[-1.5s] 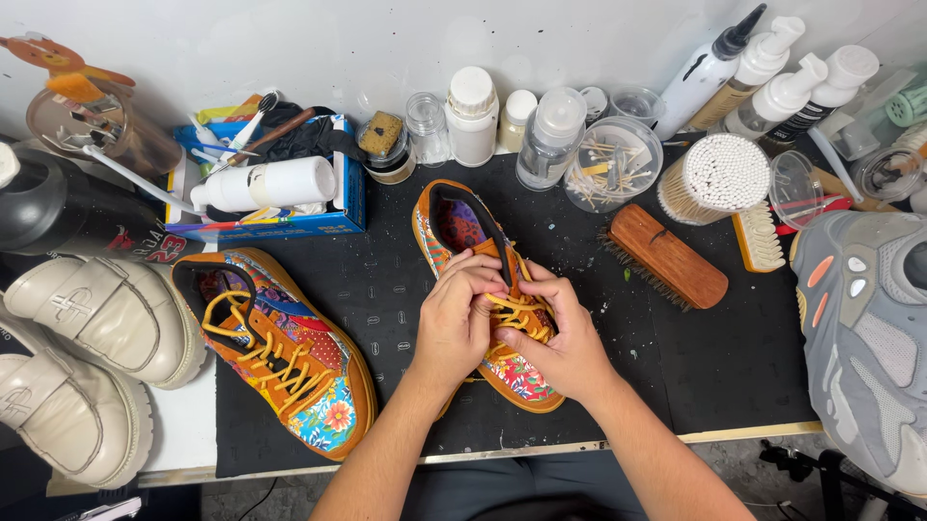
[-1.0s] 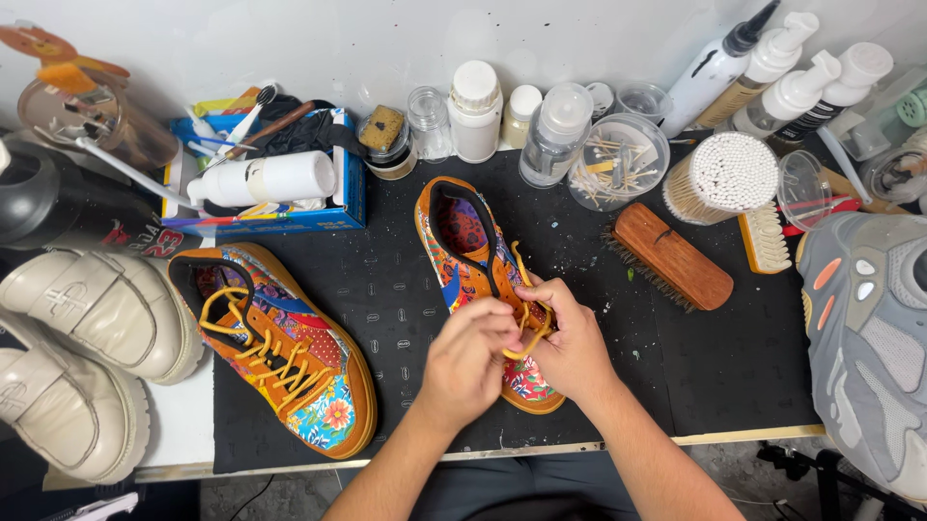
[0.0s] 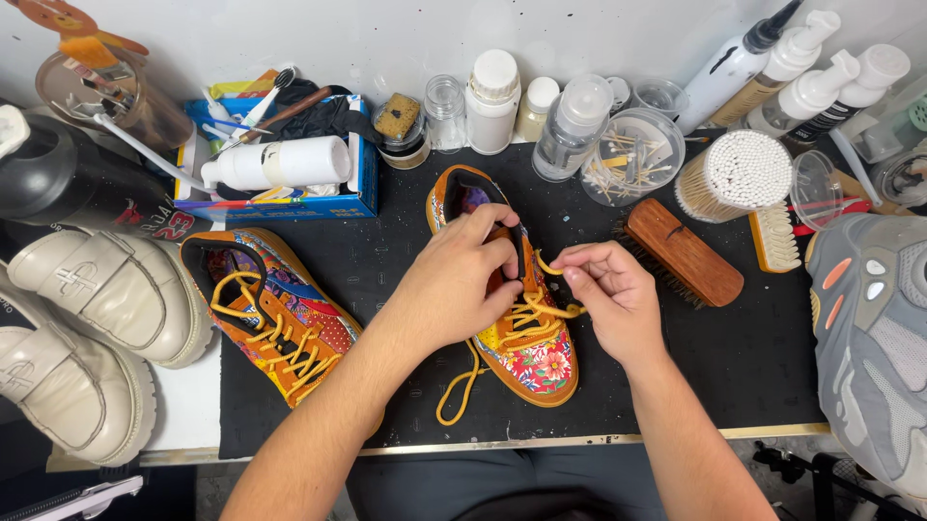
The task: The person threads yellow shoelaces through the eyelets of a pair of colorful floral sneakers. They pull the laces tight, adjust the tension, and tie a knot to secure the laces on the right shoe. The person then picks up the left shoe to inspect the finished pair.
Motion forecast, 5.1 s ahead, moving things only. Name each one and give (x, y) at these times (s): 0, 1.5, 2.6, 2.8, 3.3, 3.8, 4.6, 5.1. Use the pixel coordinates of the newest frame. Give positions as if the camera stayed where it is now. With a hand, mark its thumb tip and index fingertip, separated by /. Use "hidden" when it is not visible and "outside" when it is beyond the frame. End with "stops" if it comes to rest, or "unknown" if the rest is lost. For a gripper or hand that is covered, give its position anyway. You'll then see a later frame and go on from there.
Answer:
left hand: (512, 292)/(500, 278) (546, 328)/(513, 284) (541, 322)/(517, 293) (518, 299)/(520, 288) (518, 295)/(516, 286) (519, 296)/(517, 287) stops
right hand: (568, 274)/(566, 262) (555, 297)/(564, 293) (540, 297)/(545, 281) (560, 295)/(557, 287) (545, 293)/(551, 283) (541, 288)/(554, 275) (553, 296)/(543, 279) (539, 286)/(539, 280)

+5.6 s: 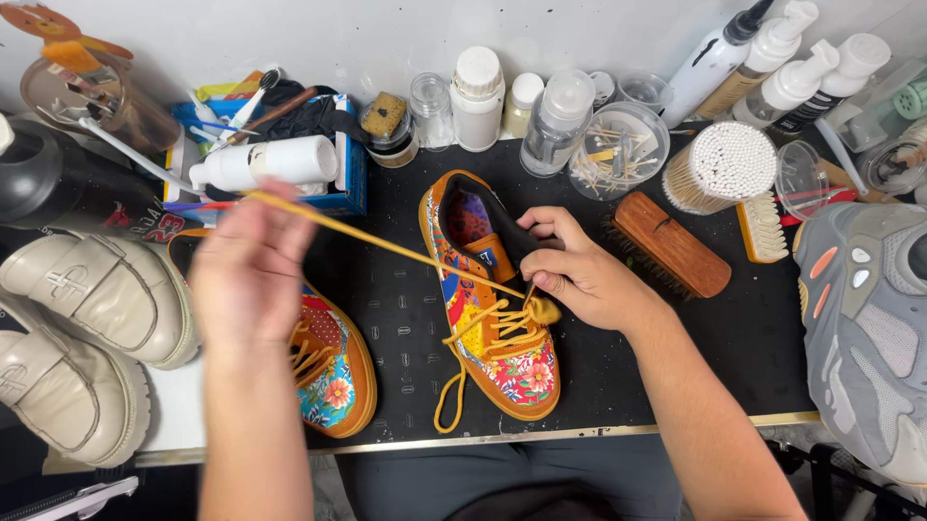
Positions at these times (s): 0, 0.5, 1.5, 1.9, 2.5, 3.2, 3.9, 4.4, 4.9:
yellow shoelace: (504, 311) (495, 311) (503, 330) stops
left hand: (249, 207)/(268, 193) outside/(12, 283) (514, 286)/(499, 284) (499, 312)/(490, 296) (495, 313)/(496, 303) (503, 324)/(495, 300) (511, 311)/(502, 294) (513, 308)/(504, 297) (500, 309)/(497, 295)
right hand: (532, 278)/(529, 281) (522, 278)/(530, 284) (523, 311)/(523, 301) (524, 301)/(526, 297) (523, 306)/(527, 298) (525, 323)/(526, 306) (521, 323)/(529, 311) (519, 321)/(529, 309) (543, 288)/(526, 266)

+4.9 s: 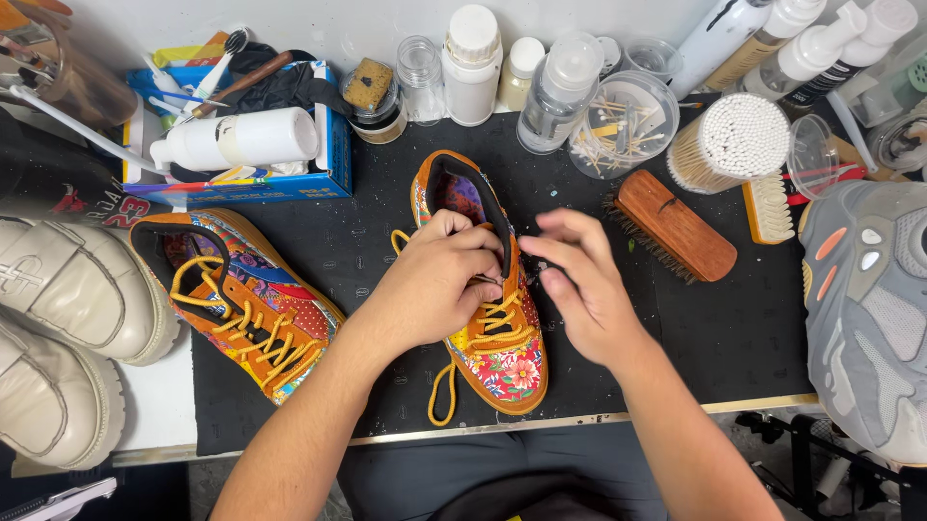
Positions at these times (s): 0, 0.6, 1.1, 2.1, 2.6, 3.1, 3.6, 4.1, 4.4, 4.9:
yellow shoelace: (500, 316) (499, 311) (497, 314) (492, 311) (520, 298) (544, 296) (586, 304) (537, 310) (519, 312) (513, 310)
left hand: (497, 296)/(494, 282) (489, 265)/(484, 259) (499, 239)/(484, 229) (505, 234)/(501, 228) (510, 242)/(501, 221) (467, 255)/(470, 228) (589, 304)/(608, 241) (496, 275)/(536, 261) (553, 349)/(550, 348) (460, 275)/(439, 204)
right hand: (542, 275)/(525, 252) (520, 261)/(510, 238) (485, 360)/(529, 228) (510, 306)/(510, 287) (655, 290)/(666, 239) (767, 268)/(790, 242) (672, 325)/(692, 299) (640, 311)/(639, 289) (551, 367)/(546, 340) (547, 296)/(544, 282)

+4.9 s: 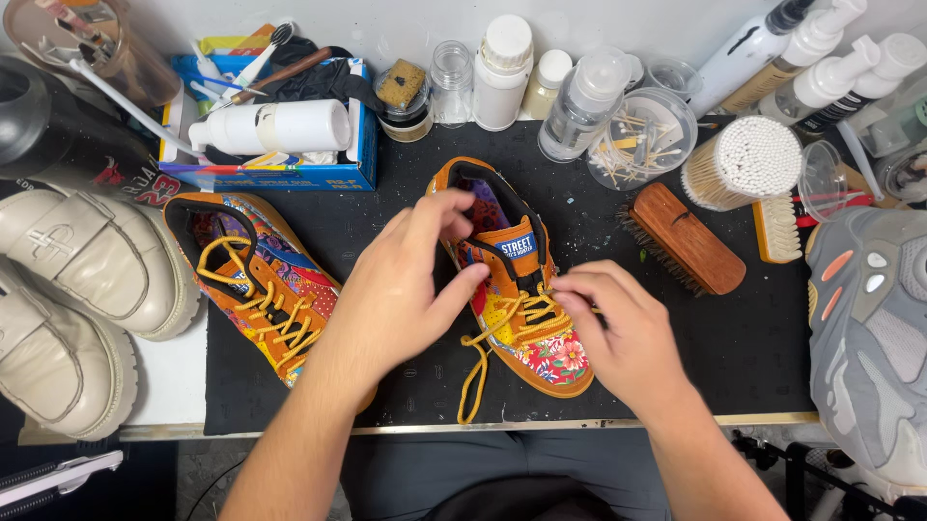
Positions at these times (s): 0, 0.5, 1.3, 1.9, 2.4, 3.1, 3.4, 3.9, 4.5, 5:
orange floral sneaker with red toe: (511, 278) (508, 278) (508, 276) (504, 281) (505, 280) (517, 277) (510, 278) (505, 276) (488, 273) (481, 274)
yellow shoelace: (529, 310) (527, 311) (524, 306) (513, 312) (505, 311) (522, 316) (521, 305) (500, 305) (469, 300) (460, 306)
left hand: (482, 271)/(468, 200) (509, 296)/(557, 199) (517, 282)/(561, 209) (533, 259)/(545, 193) (532, 246)/(545, 192) (512, 262)/(494, 235) (509, 310)/(498, 309) (315, 324)/(323, 323) (188, 275)/(191, 268) (341, 278)/(394, 281)
right hand: (563, 298)/(561, 284) (548, 292)/(546, 274) (553, 294)/(550, 275) (532, 300)/(528, 279) (522, 294)/(523, 276) outside/(436, 506) (505, 427)/(504, 394) (528, 233)/(507, 222) (528, 235)/(516, 225) (502, 273)/(498, 256)

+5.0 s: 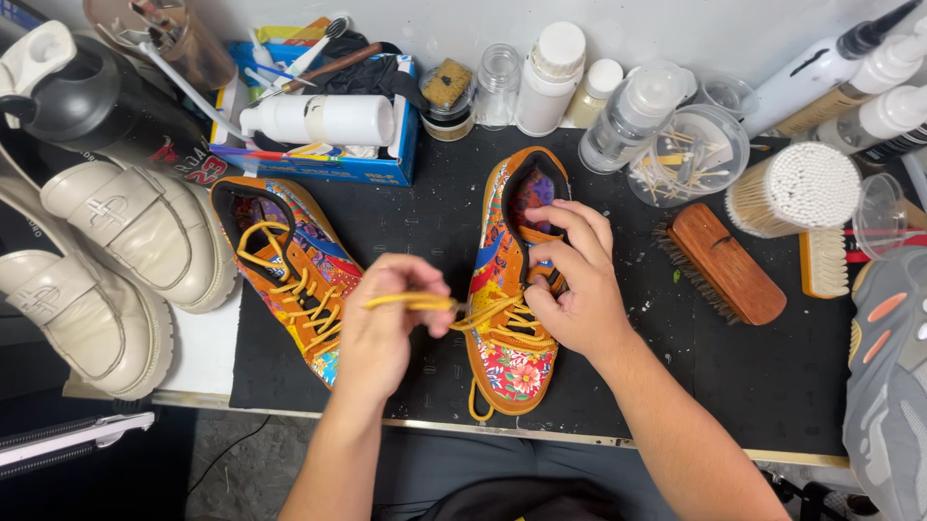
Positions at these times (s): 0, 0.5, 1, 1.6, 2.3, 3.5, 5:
orange floral sneaker with red toe: (517, 281) (518, 281) (517, 280) (518, 281) (516, 279) (534, 278) (551, 287)
yellow shoelace: (495, 311) (494, 314) (507, 318) (509, 319) (509, 317) (550, 301) (568, 317)
left hand: (383, 273)/(433, 280) (354, 248)/(347, 241) (497, 297)/(487, 282) (514, 287)/(491, 286) (501, 299)/(502, 269) (489, 279)/(524, 266) (577, 242)/(571, 231)
right hand: (540, 282)/(537, 264) (539, 285)/(535, 282) (525, 289)/(528, 274) (523, 293)/(528, 278) (519, 291)/(523, 279) (792, 232)/(774, 247) (613, 297)/(622, 297)

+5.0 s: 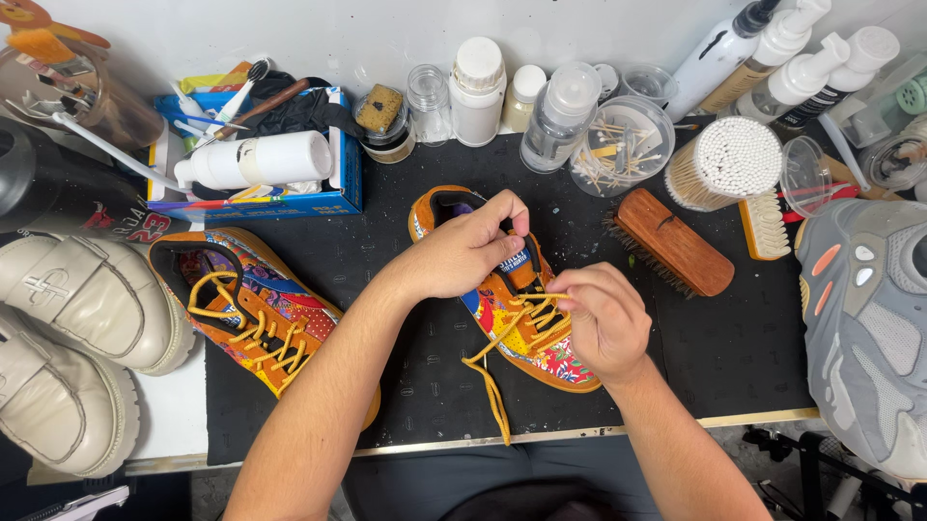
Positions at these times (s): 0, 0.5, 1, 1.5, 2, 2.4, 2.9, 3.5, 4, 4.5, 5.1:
yellow shoelace: (530, 316) (530, 316) (533, 312) (540, 309) (548, 305) (512, 299) (514, 304) (494, 308) (488, 316) (514, 323) (516, 321)
left hand: (523, 243)/(516, 234) (524, 284)/(519, 232) (529, 271)/(518, 234) (535, 268)/(520, 235) (552, 304)/(555, 278) (325, 222)/(264, 202) (390, 305)/(368, 308) (340, 306)/(349, 306) (226, 274)/(238, 274) (517, 331)/(500, 309) (509, 325)/(505, 310)
right hand: (562, 292)/(569, 291) (549, 305)/(567, 300) (569, 264)/(570, 263) (602, 275)/(629, 250) (565, 288)/(571, 262) (551, 325)/(551, 289) (544, 317)/(549, 278) (540, 311)/(538, 303) (539, 316)/(538, 308) (536, 334)/(536, 312) (535, 310)/(530, 293)

